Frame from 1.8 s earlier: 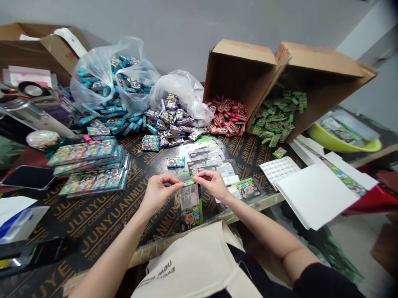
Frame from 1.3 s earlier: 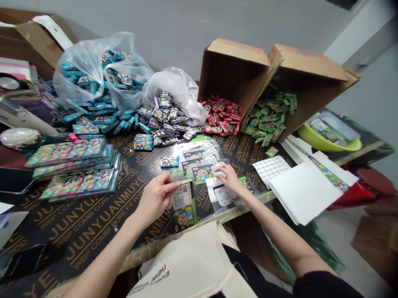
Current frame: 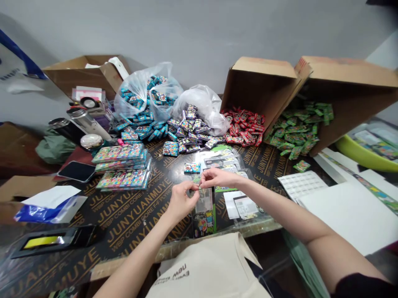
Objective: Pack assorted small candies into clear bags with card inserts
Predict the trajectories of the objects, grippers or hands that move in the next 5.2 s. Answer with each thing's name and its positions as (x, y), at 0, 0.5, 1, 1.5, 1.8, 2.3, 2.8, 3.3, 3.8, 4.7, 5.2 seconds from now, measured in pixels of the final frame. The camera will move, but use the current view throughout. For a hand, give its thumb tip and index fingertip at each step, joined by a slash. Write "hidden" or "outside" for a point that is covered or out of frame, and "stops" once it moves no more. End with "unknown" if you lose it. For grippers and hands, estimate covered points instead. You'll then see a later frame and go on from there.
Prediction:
clear candy bag with green card insert: (204, 210) (191, 207) (177, 209) (199, 209) (197, 213) (195, 213) (193, 214) (171, 186) (119, 178) (124, 175) (124, 175)
clear candy bag with green card insert: (227, 185) (227, 185) (227, 185) (227, 185) (227, 185) (227, 185) (227, 185) (227, 185) (230, 185) (188, 197) (196, 188)
left hand: (199, 191)/(200, 192) (181, 192)/(180, 186) (194, 225)/(201, 210) (195, 191)/(196, 187) (195, 192)/(196, 190) (193, 195)/(195, 193) (195, 195)/(193, 195) (169, 196)/(171, 187) (142, 191)/(143, 179) (182, 185)/(199, 180) (194, 199)/(198, 184)
right hand: (202, 188)/(206, 187) (235, 175)/(235, 175) (242, 192)/(242, 194) (228, 184)/(229, 173) (203, 185)/(203, 174) (199, 183)/(203, 182) (193, 191)/(198, 190) (214, 169)/(215, 165) (227, 185)/(227, 174) (191, 183)/(199, 173) (197, 194)/(202, 185)

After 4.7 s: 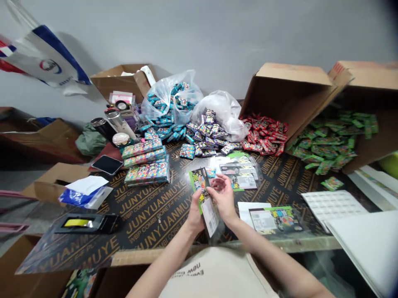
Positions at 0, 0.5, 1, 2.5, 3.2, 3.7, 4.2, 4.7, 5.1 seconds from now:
clear candy bag with green card insert: (205, 201) (214, 194) (205, 206) (205, 207) (207, 210) (205, 200) (206, 195) (211, 208) (214, 215)
left hand: (200, 188)/(216, 185) (212, 204)/(215, 189) (205, 193)/(211, 188) (209, 214)/(215, 198) (211, 207)/(214, 203) (203, 197)/(202, 204) (203, 197)/(203, 197) (202, 185)/(207, 187) (210, 195)/(210, 193)
right hand: (208, 188)/(216, 178) (214, 200)/(219, 191) (210, 190)/(212, 174) (216, 202)/(215, 192) (217, 199)/(211, 189) (211, 183)/(209, 177) (213, 208)/(210, 198) (222, 181)/(214, 185) (220, 190)/(218, 187)

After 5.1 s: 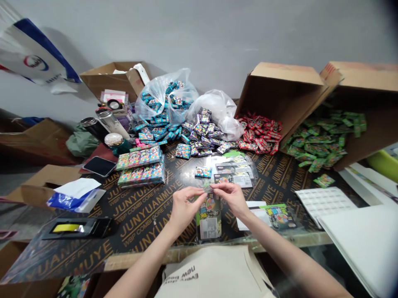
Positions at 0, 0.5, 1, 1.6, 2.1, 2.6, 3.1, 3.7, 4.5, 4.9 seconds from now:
clear candy bag with green card insert: (210, 216) (212, 219) (195, 207) (179, 208) (180, 215) (180, 209) (182, 204) (180, 206) (181, 206) (189, 202)
blue candy packet: (203, 172) (203, 172) (200, 171) (202, 186) (212, 192) (207, 204) hidden hidden hidden hidden
purple candy packet: hidden hidden hidden hidden hidden hidden (220, 166) (206, 172) (213, 190) (212, 198)
left hand: (206, 196)/(206, 194) (207, 203)/(208, 204) (175, 192)/(174, 190) (184, 227)/(193, 200) (195, 228)/(196, 193) (190, 219)/(191, 189) (192, 212)/(190, 184) (197, 190)/(193, 177) (196, 218)/(194, 188) (195, 213)/(193, 184)
right hand: (216, 190)/(213, 188) (221, 203)/(218, 199) (207, 175)/(203, 166) (203, 193)/(204, 172) (213, 203)/(210, 180) (211, 217)/(202, 193) (213, 169)/(218, 155) (209, 181)/(209, 155) (214, 202)/(211, 181) (212, 216)/(209, 183)

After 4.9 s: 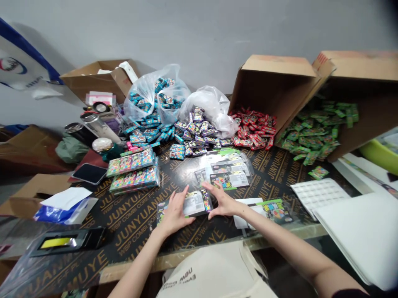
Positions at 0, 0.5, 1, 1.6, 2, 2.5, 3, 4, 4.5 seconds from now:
clear candy bag with green card insert: (183, 207) (184, 209) (183, 210) (183, 209) (190, 209) (191, 208) (193, 207) (188, 214) (192, 212)
red candy packet: hidden (241, 141) (211, 165) (211, 197) (212, 203) hidden hidden hidden hidden
green candy packet: (318, 172) (318, 172) (318, 172) (318, 172) (318, 172) (318, 172) (280, 163) (214, 195) (219, 200)
left hand: (191, 217)/(187, 187) (192, 215)/(190, 191) (199, 194)/(196, 184) (196, 217)/(193, 192) (192, 221)/(188, 191) (196, 214)/(196, 192) (201, 208)/(197, 190) (209, 208)/(207, 200) (198, 224)/(195, 194)
right hand: (208, 220)/(204, 186) (231, 149)/(237, 140) (217, 174)/(218, 160) (212, 211)/(208, 185) (213, 220)/(207, 189) (269, 168)/(278, 154) (277, 171)/(289, 152) (218, 207)/(217, 184) (222, 211)/(221, 186)

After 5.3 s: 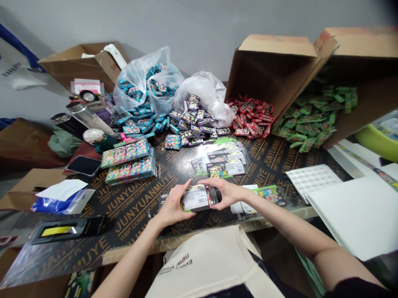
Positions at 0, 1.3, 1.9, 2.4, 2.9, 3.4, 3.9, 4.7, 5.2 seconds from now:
clear candy bag with green card insert: (188, 199) (182, 199) (201, 203) (201, 204) (203, 204) (206, 203) (200, 203) (205, 210) (205, 210)
small white sticker sheet: (238, 204) (238, 204) (238, 204) (238, 204) (238, 204) (238, 204) (239, 179) (218, 179) (221, 178)
left hand: (193, 212)/(191, 181) (188, 210)/(185, 179) (188, 181)/(196, 183) (192, 181)/(193, 178) (197, 181)/(196, 179) (199, 184)/(205, 182) (198, 180)/(198, 176) (213, 186)/(201, 171) (212, 187)/(208, 172)
right hand: (215, 209)/(200, 183) (212, 209)/(200, 182) (206, 172)/(209, 168) (210, 175)/(210, 170) (208, 178)/(208, 175) (230, 180)/(226, 171) (257, 176)/(255, 177) (234, 190)/(234, 176) (237, 187)/(235, 176)

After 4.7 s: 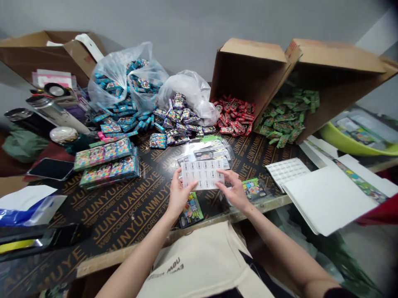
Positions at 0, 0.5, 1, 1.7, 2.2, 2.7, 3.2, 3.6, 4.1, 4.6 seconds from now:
small white sticker sheet: (203, 175) (205, 173) (208, 172) (212, 190) (215, 190) (211, 183) (228, 196) stops
flat clear sleeve with printed card: (248, 190) (248, 190) (248, 190) (248, 190) (248, 190) (256, 183) (240, 193) (246, 188) stops
left hand: (197, 182)/(186, 168) (196, 182)/(192, 168) (198, 181)/(197, 174) (202, 187)/(198, 188) (204, 187)/(202, 189) (197, 177)/(195, 179) (219, 189)/(221, 187) (217, 188)/(218, 182) (218, 187)/(216, 180) (218, 186)/(216, 179)
right hand: (218, 184)/(218, 171) (221, 181)/(218, 171) (222, 179)/(218, 173) (221, 184)/(222, 184) (222, 181)/(220, 175) (256, 175)/(257, 174) (238, 191)/(239, 175) (221, 184)/(220, 182) stops

